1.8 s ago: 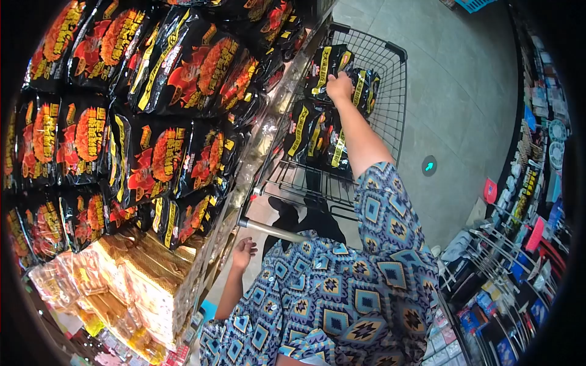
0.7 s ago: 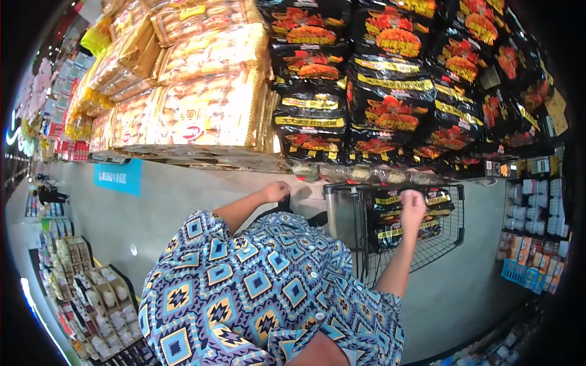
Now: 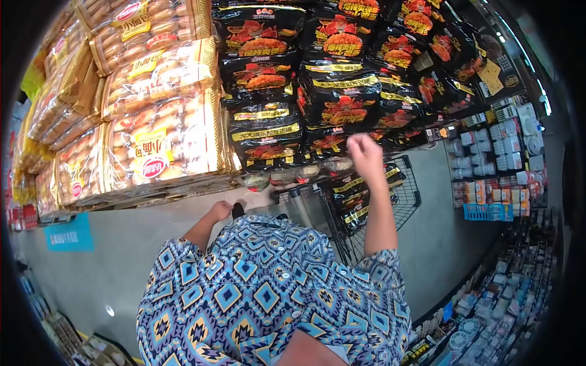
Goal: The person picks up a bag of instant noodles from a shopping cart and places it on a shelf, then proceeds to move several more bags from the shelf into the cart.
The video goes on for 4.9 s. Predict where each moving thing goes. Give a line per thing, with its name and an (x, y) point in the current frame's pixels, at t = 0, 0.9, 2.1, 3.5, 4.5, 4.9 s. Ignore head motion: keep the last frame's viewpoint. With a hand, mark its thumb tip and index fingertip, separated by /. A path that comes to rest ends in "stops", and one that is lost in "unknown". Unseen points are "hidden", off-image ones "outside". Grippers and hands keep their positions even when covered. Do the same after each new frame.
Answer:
black instant noodle multipack: (339, 94) (334, 91) (335, 95) (394, 217) (396, 200) (386, 206)
left hand: (232, 207)/(230, 211) (219, 216)/(220, 217) (272, 168)/(286, 169) (325, 193)/(327, 188) (306, 228)/(303, 225) (308, 225)/(306, 222)
right hand: (351, 142)/(351, 141) (344, 73)/(343, 73) (380, 77)/(384, 75) (412, 230)/(410, 235) (402, 204)/(399, 209) (389, 212)/(387, 216)

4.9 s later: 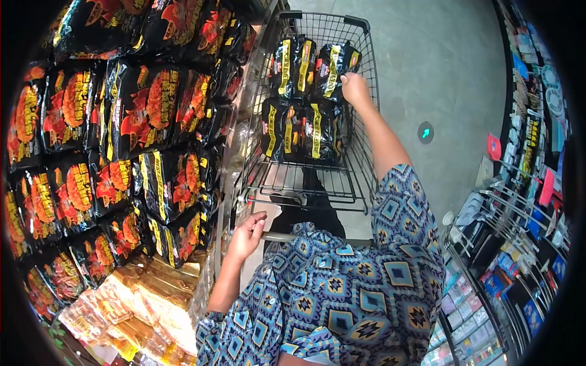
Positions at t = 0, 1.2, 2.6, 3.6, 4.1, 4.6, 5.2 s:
left hand: (264, 223)/(264, 216) (264, 228)/(264, 220) (251, 245)/(255, 245) (201, 186)/(195, 176) (187, 128)/(175, 119) (189, 103)/(171, 95) (209, 199)/(211, 188)
right hand: (341, 77)/(345, 81) (338, 82)/(348, 78) (272, 158)/(278, 150) (223, 85)/(228, 78) (202, 59)/(211, 31) (199, 75)/(204, 44) (178, 183)/(170, 178)

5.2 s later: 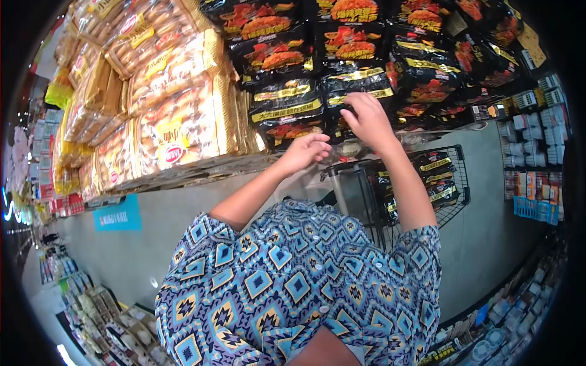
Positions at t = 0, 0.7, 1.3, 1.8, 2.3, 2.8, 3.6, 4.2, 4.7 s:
left hand: (323, 144)/(328, 140) (286, 114)/(298, 128) (286, 119)/(299, 127) (287, 119)/(301, 128) (291, 122)/(300, 125) (288, 127)/(294, 128) (301, 127)/(288, 104) (347, 119)/(345, 93) (346, 122)/(352, 106)
right hand: (346, 112)/(348, 101) (310, 105)/(310, 98) (305, 90)/(307, 87) (284, 105)/(286, 97) (291, 87)/(288, 85) (280, 110)/(280, 109) (345, 84)/(347, 71) (373, 92)/(371, 80) (374, 92)/(374, 80)

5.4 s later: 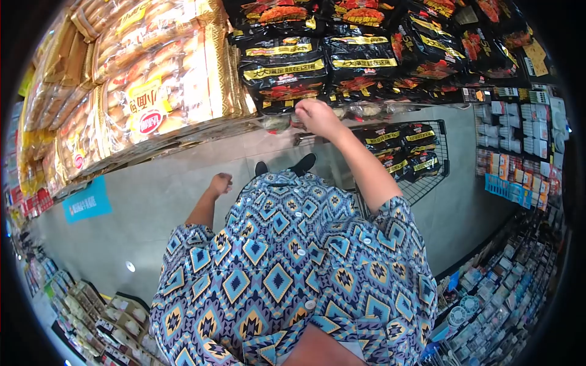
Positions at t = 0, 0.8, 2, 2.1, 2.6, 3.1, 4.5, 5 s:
black instant noodle multipack: (424, 164) (424, 164) (424, 164) (424, 164) (424, 164) (426, 179) (445, 162) (391, 149)
left hand: (233, 178)/(233, 181) (230, 182)/(230, 184) (276, 149)/(273, 151) (292, 138)/(292, 138) (315, 161)/(311, 164) (273, 155)/(269, 158) (383, 133)/(385, 140) (405, 121)/(424, 138)
right hand: (299, 111)/(298, 108) (351, 128)/(350, 125) (394, 157)/(392, 158) (385, 150)/(383, 150) (404, 178)/(401, 180) (448, 198)/(443, 202) (492, 190)/(485, 194) (465, 174)/(457, 177)

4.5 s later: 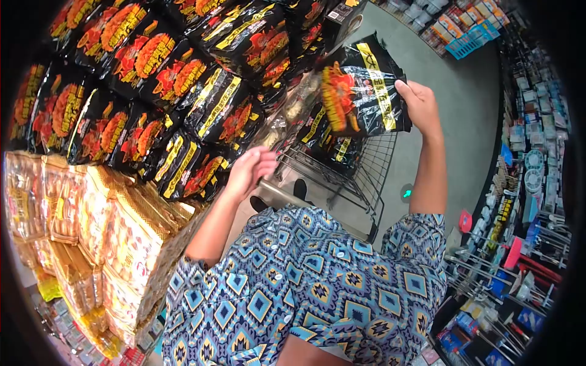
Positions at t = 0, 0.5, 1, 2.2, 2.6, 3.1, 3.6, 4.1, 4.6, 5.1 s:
black instant noodle multipack: (364, 90) (304, 129) (303, 138) (303, 152) (309, 152) (254, 130) (205, 91) stops
left hand: (256, 150)/(268, 149) (254, 131)/(283, 124) (253, 132)/(283, 124) (255, 143)/(285, 140) (243, 151)/(275, 144) (217, 157)/(212, 145) (207, 129)/(172, 127) (210, 123)/(186, 115) (209, 118)/(178, 114) unknown
right hand: (398, 85)/(397, 95) (333, 118)/(334, 124) (324, 113)/(330, 107) (322, 133)/(320, 130) (329, 141)/(332, 146) (258, 108)/(248, 104) (175, 72)/(175, 66) (178, 41)/(177, 34) (210, 65)/(209, 52) (252, 83)/(266, 76)

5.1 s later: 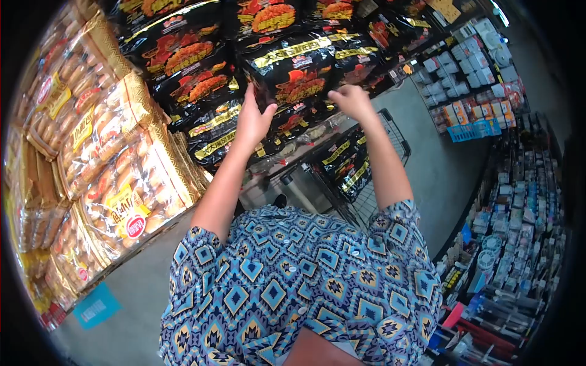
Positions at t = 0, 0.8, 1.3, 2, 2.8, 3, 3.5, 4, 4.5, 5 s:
black instant noodle multipack: (369, 136) (369, 136) (369, 136) (369, 136) (370, 139) (373, 140) (410, 146) (342, 158) (324, 141) (321, 128)
right hand: (330, 94)/(340, 95) (363, 116)/(362, 115) (351, 197)/(352, 201) (373, 157)/(371, 159) (376, 145)/(374, 147) (383, 143)/(380, 147) (430, 153)/(426, 154) (406, 161)/(395, 165) (384, 142)/(392, 149) (382, 118)/(393, 135)

